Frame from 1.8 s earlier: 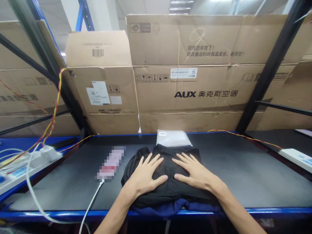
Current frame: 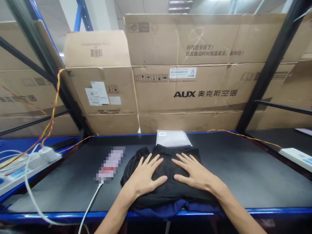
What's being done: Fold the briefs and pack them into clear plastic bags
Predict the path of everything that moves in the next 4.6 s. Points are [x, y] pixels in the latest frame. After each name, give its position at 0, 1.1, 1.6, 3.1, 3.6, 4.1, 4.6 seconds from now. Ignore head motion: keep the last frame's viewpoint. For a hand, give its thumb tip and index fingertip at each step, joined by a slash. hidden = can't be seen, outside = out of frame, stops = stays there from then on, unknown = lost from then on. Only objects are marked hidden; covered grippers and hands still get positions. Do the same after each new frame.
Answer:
black briefs: [169, 177] [169, 177] [169, 177] [171, 172] [172, 172] [173, 177] [172, 185]

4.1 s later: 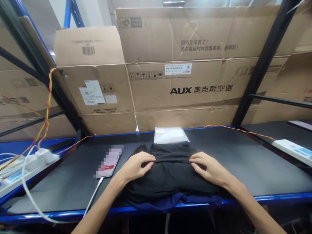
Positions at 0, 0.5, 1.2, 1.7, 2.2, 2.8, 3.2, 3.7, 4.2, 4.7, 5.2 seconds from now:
black briefs: [171, 172] [170, 180] [170, 175] [169, 172] [163, 172] [163, 171] [163, 170] [169, 170] [177, 170] [175, 169] [179, 163]
left hand: [152, 164]/[158, 162] [140, 198]/[141, 192] [140, 187]/[140, 184] [143, 161]/[141, 164] [133, 167]/[127, 164] [135, 165]/[136, 164] [135, 165]/[132, 164] [144, 157]/[143, 157] [175, 169]/[178, 168] [155, 162]/[150, 163] [162, 155]/[159, 154]
right hand: [193, 165]/[188, 163] [206, 192]/[200, 187] [200, 165]/[196, 163] [197, 162]/[195, 164] [185, 169]/[181, 164] [163, 182]/[158, 169] [165, 182]/[160, 169] [190, 175]/[186, 162] [198, 170]/[192, 161] [198, 172]/[191, 162] [204, 170]/[197, 160]

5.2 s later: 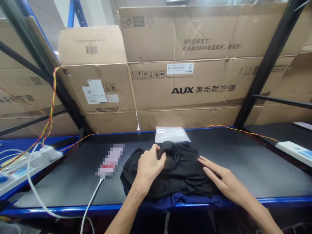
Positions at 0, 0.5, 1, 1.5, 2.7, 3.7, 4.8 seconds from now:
black briefs: [179, 162] [192, 169] [187, 168] [186, 166] [186, 168] [180, 163] [173, 166]
clear plastic bag with label: [172, 135] [172, 135] [172, 135] [172, 135] [163, 147] stops
left hand: [163, 154]/[160, 153] [202, 188]/[203, 165] [160, 172]/[161, 158] [158, 153]/[160, 149] [150, 165]/[160, 160] [157, 159]/[159, 154] [156, 161]/[158, 160]
right hand: [204, 170]/[198, 160] [213, 172]/[206, 165] [190, 171]/[182, 158] [186, 178]/[178, 161] [195, 179]/[179, 159] [184, 170]/[171, 160] [175, 175]/[165, 160]

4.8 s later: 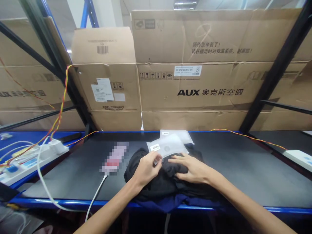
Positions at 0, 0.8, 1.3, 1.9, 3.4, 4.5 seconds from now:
black briefs: [176, 167] [175, 164] [172, 158] [171, 156] [170, 150] [164, 147]
left hand: [159, 161]/[162, 160] [159, 160]/[161, 160] [160, 161]/[162, 160] [159, 159]/[163, 158] [155, 161]/[159, 161] [174, 162]/[171, 163]
right hand: [178, 176]/[169, 161] [178, 174]/[170, 154] [167, 157]/[163, 148] [171, 158]/[165, 148] [173, 163]/[171, 157] [181, 161]/[178, 162]

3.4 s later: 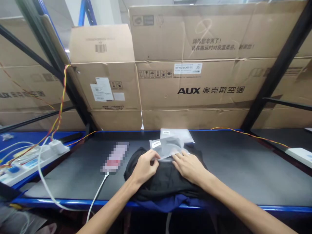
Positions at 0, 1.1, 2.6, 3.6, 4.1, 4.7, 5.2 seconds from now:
black briefs: [171, 149] [165, 147] [170, 152] [145, 136] stops
clear plastic bag with label: [169, 148] [163, 146] [169, 152] [145, 135] stops
black briefs: [168, 177] [168, 177] [168, 177] [168, 177] [168, 177] [171, 170] [172, 171]
left hand: [155, 161]/[160, 161] [175, 162]/[172, 162] [161, 161]/[172, 151] [155, 143]/[155, 138] unknown
right hand: [174, 162]/[172, 156] [182, 161]/[178, 161] [188, 164]/[181, 163] [184, 164]/[178, 161] unknown

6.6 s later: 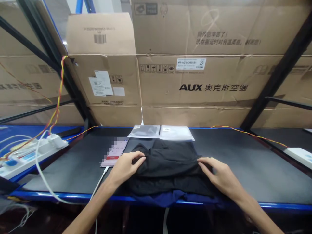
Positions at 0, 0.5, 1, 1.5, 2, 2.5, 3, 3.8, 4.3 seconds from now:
black briefs: [171, 166] [168, 166] [163, 165] [169, 163] [177, 165] [176, 163] [190, 162] [190, 165] [188, 167]
left hand: [144, 158]/[146, 158] [139, 157]/[136, 153] [133, 163]/[127, 165] [154, 151]/[157, 146] [175, 174]/[178, 163] [156, 162]/[147, 168] [182, 158]/[180, 148] [162, 170]/[163, 155] [160, 161]/[161, 151]
right hand: [202, 165]/[197, 163] [199, 162]/[195, 159] [161, 182]/[155, 167] [178, 170]/[173, 159] [190, 168]/[184, 158] [193, 168]/[187, 158] [213, 163]/[206, 155] [193, 168]/[186, 151] [190, 176]/[181, 159]

